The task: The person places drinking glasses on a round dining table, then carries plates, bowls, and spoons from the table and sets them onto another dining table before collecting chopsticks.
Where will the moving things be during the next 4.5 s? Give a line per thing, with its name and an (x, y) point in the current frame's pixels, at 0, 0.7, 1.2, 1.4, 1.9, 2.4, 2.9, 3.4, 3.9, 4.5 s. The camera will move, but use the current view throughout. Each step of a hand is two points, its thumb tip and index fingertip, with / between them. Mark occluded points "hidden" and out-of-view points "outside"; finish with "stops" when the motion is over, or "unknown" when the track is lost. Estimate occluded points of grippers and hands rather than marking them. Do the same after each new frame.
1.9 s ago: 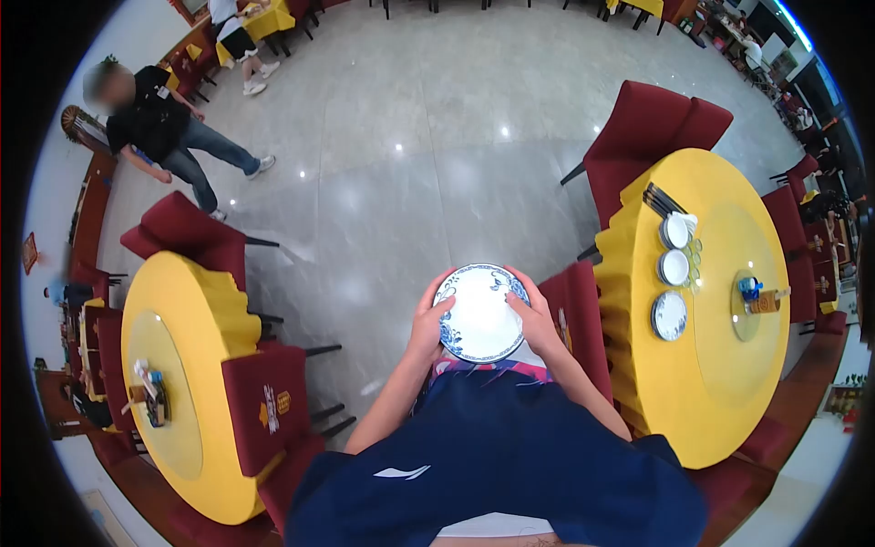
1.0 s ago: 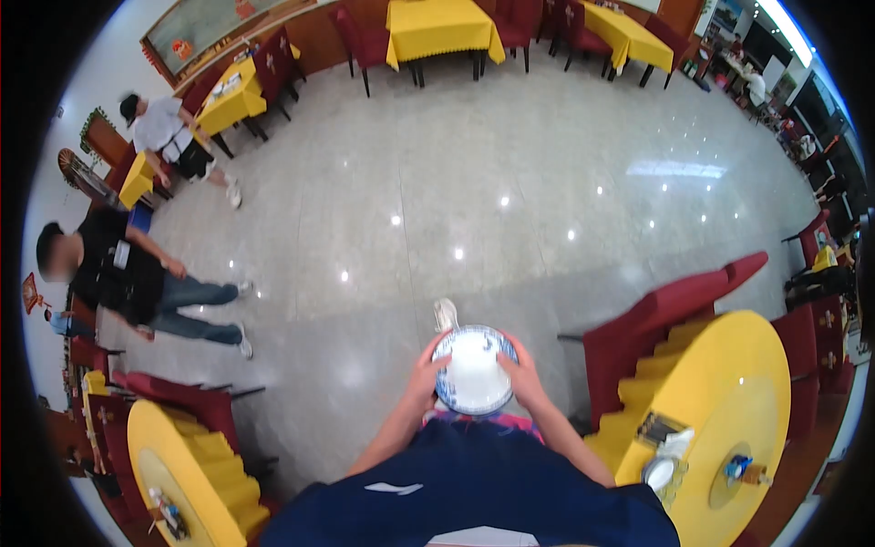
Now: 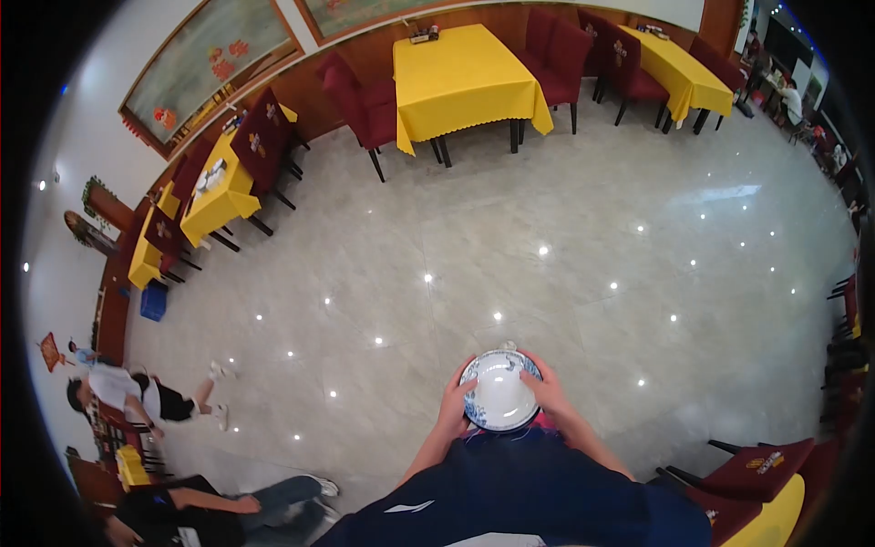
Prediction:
stack of blue-patterned white plates: (500, 390) (469, 154) (460, 94) (460, 91) (460, 61) (457, 60) (457, 57) (457, 57) (457, 57) hidden
left hand: (478, 378)/(476, 355) (452, 144)/(453, 139) (445, 81)/(447, 80) (446, 79)/(448, 79) (451, 56)/(450, 57) (450, 55)/(449, 55) (448, 56)/(448, 57) (444, 88)/(448, 80) (491, 110)/(490, 115) (543, 194)/(542, 199)
right hand: (523, 370)/(520, 350) (483, 136)/(482, 131) (471, 82)/(472, 81) (469, 81)/(470, 82) (467, 53)/(467, 52) (464, 52)/(465, 52) (482, 57)/(485, 57) (460, 162)/(465, 168) (445, 212)/(446, 219) (444, 223)/(443, 229)

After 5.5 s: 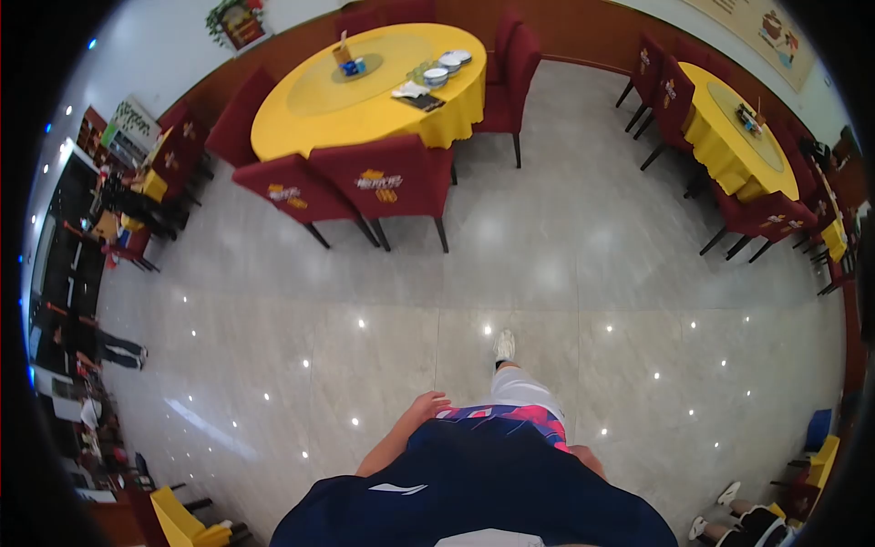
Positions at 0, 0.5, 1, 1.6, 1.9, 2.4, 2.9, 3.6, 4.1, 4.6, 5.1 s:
stack of white bowls with blue rims: (450, 63) (450, 63) (450, 63) (450, 63) (448, 68) (451, 54) (446, 34) (442, 56) (490, 145) (476, 318) (492, 510)
left hand: (438, 390)/(444, 392) (428, 255)/(433, 258) (395, 227)/(398, 232) (454, 206)/(451, 215) (463, 122)/(467, 130) (441, 52)/(436, 55) (433, 41)/(434, 43) (436, 75)/(430, 80) (501, 168)/(486, 183) (501, 345)/(483, 354) (518, 503)/(502, 502)
right hand: (571, 448)/(569, 448) (585, 248)/(582, 250) (494, 148)/(495, 152) (460, 64)/(463, 71) (451, 65)/(452, 68) (454, 52)/(454, 56) (448, 34)/(442, 35) (440, 63)/(425, 66) (479, 160)/(466, 175) (465, 326)/(459, 348) (479, 495)/(477, 507)

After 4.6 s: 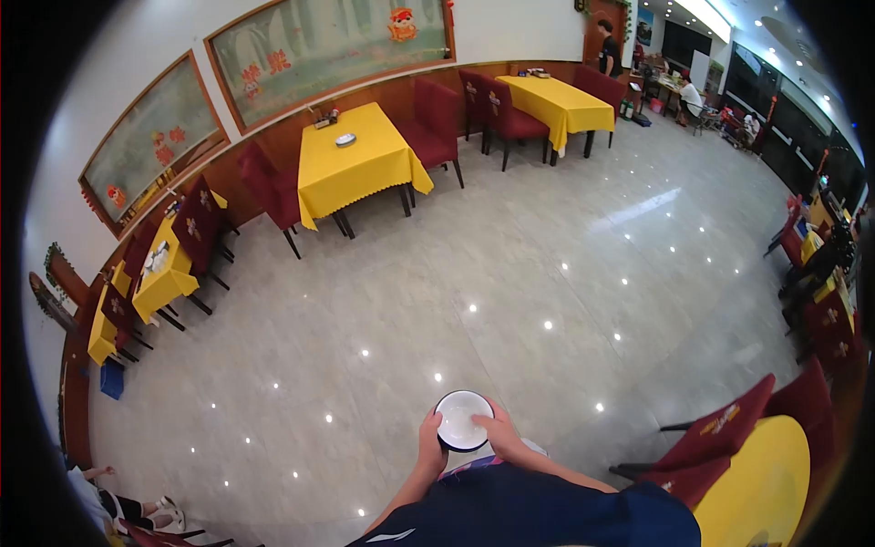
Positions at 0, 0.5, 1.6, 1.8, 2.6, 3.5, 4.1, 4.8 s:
stack of white bowls with blue rims: (463, 421) (385, 293) (344, 138) (345, 129) (321, 129) (326, 127) (330, 130) hidden
left hand: (436, 415)/(449, 405) (371, 308)/(383, 306) (339, 150)/(344, 154) (340, 142)/(343, 145) (321, 143)/(322, 144) (321, 148)/(320, 149) (404, 168)/(404, 170) (441, 206)/(445, 208)
right hand: (474, 419)/(470, 402) (401, 303)/(398, 294) (354, 157)/(355, 159) (353, 147)/(353, 150) (335, 131)/(339, 132) (377, 167)/(379, 173) (386, 223)/(388, 229) (405, 280)/(408, 290)

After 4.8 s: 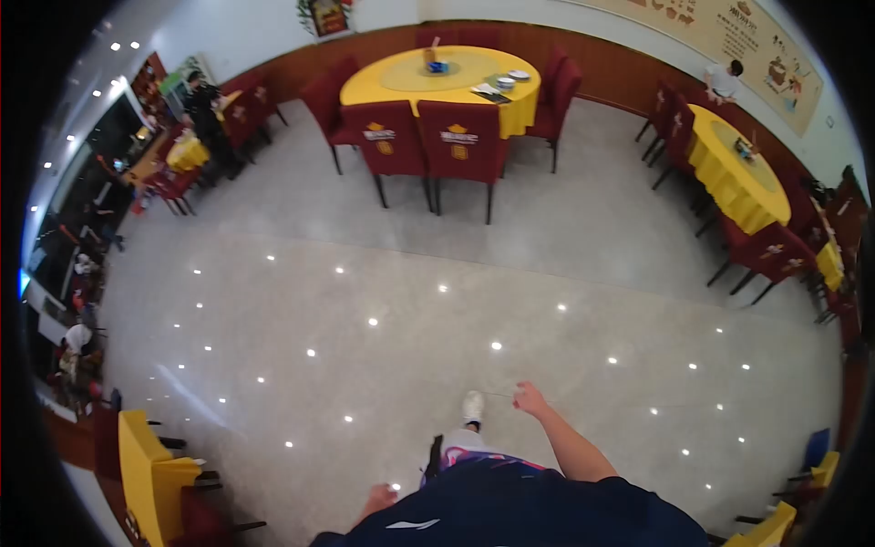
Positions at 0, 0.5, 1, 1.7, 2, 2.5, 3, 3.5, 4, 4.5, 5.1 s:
left hand: (395, 490)/(390, 487) (484, 268)/(484, 273) (493, 251)/(491, 258) (509, 156)/(507, 162) (519, 116)/(519, 118) (491, 93)/(484, 97) (482, 89)/(473, 92) (483, 86)/(478, 88) (474, 82)/(473, 85) stops
right hand: (515, 398)/(517, 389) (611, 406)/(607, 408) (621, 311)/(622, 315) (588, 173)/(588, 179) (595, 156)/(595, 162) (576, 122)/(576, 128) (565, 100)/(564, 105) (561, 97)/(561, 103) stops

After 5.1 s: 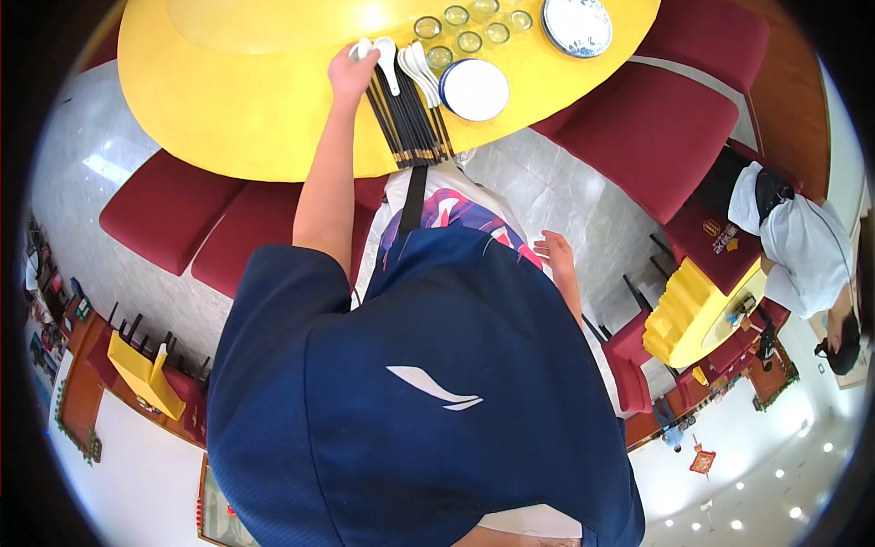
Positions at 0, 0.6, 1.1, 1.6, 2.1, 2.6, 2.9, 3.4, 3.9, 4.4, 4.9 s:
bunch of white ceramic spoons: (362, 51) (345, 73) (347, 75) (355, 67) (385, 59) (390, 59) (373, 65) (359, 87) (413, 173) (464, 383) (443, 475)
left hand: (376, 51)/(364, 48) (340, 55)/(352, 51) (336, 54)/(349, 41) (382, 68)/(373, 56) (408, 66)/(398, 53) (416, 66)/(401, 52) (400, 64)/(384, 51) (366, 67)/(364, 57) (441, 152)/(425, 131) (466, 336)/(456, 343) (449, 454)/(432, 450)
right hand: (549, 237)/(543, 232) (550, 223)/(543, 219) (540, 211)/(534, 207) (541, 211)/(535, 207) (542, 218)/(535, 214) (537, 221)/(531, 218) (540, 221)/(533, 218) (540, 207)/(534, 201) (460, 203)/(449, 186) (509, 306)/(499, 309) (449, 443)/(465, 436)

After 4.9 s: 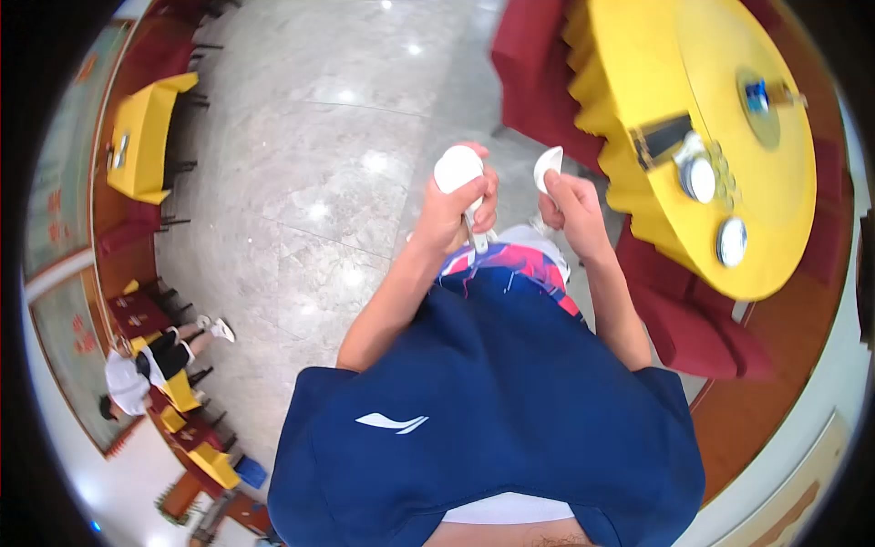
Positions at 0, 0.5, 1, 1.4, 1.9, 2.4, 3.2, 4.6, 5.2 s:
bunch of white ceramic spoons: (461, 175) (235, 270) (176, 219) (151, 175) (134, 155) (119, 148) (111, 134) (111, 142) (124, 154)
left hand: (491, 187)/(487, 155) (233, 262)/(234, 250) (174, 215)/(179, 209) (149, 173)/(153, 172) (134, 161)/(137, 157) (119, 144)/(120, 148) (111, 134)/(112, 133) (109, 145)/(112, 143) (124, 152)/(124, 156)
right hand: (547, 175)/(546, 207) (237, 259)/(249, 268) (174, 208)/(179, 208) (150, 164)/(155, 165) (132, 151)/(131, 148) (120, 142)/(118, 141) (111, 129)/(110, 127) (110, 139)/(113, 137) (124, 119)/(128, 115)

